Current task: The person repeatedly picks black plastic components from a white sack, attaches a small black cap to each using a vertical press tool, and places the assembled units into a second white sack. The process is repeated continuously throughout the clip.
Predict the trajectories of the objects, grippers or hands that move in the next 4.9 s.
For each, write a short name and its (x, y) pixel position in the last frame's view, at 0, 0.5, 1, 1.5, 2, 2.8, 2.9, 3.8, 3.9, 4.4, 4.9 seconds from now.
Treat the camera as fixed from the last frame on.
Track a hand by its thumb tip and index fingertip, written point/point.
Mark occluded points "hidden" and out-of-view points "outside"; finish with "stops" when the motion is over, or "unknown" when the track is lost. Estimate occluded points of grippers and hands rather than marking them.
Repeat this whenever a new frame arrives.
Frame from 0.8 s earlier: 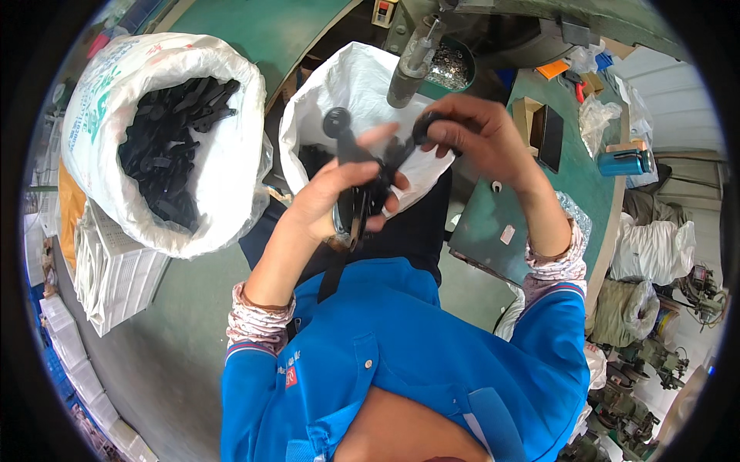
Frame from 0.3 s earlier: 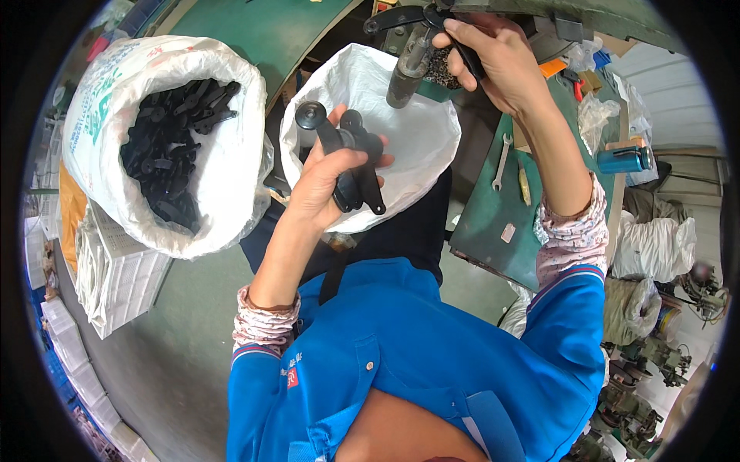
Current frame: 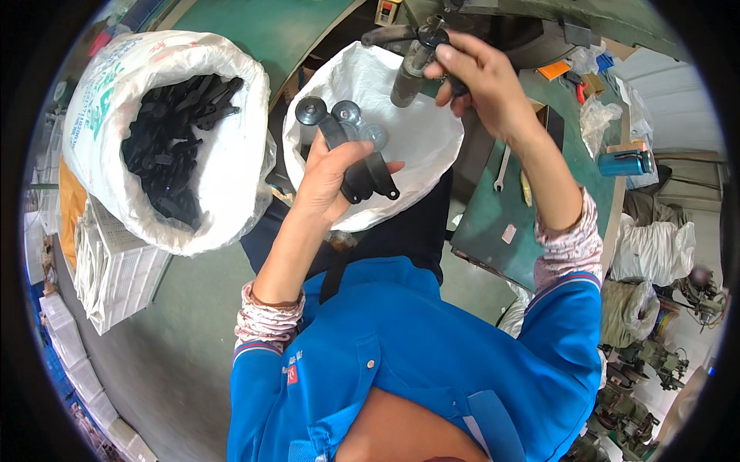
bunch of black plastic straps: (353, 156) (362, 163) (361, 165) (380, 166) (380, 179) (376, 171) (378, 171) (379, 165) (375, 148) (378, 77) hidden
black plastic strap with round end: (395, 35) (394, 17) hidden hidden hidden hidden hidden hidden hidden hidden hidden
black plastic strap with round end: (452, 74) (457, 115) (467, 115) (456, 75) (436, 130) (459, 73) (439, 61) (467, 66) (461, 58) (463, 72) (445, 66)
black plastic strap with round end: hidden (385, 134) (423, 109) (417, 57) (408, 46) hidden hidden hidden hidden hidden hidden
black plastic strap with round end: hidden hidden hidden hidden hidden (414, 59) (395, 40) (395, 40) hidden hidden hidden
black plastic strap with round end: hidden hidden hidden hidden hidden hidden hidden (447, 58) (440, 48) (421, 45) hidden
left hand: (371, 147)/(365, 118) (379, 147)/(381, 133) (387, 141)/(389, 130) (413, 167)/(410, 155) (397, 170)/(401, 149) (384, 152)/(382, 123) (390, 159)/(379, 118) (391, 162)/(396, 145) (396, 139)/(393, 136) (402, 63)/(391, 65) (226, 116)/(209, 90)
right hand: (438, 56)/(428, 47) (456, 96)/(422, 100) (452, 87)/(444, 74) (438, 53)/(426, 50) (433, 120)/(417, 123) (438, 49)/(428, 38) (424, 86)/(416, 73) (461, 33)/(455, 19) (451, 26)/(448, 16) (450, 50)/(448, 45) (448, 66)/(447, 56)

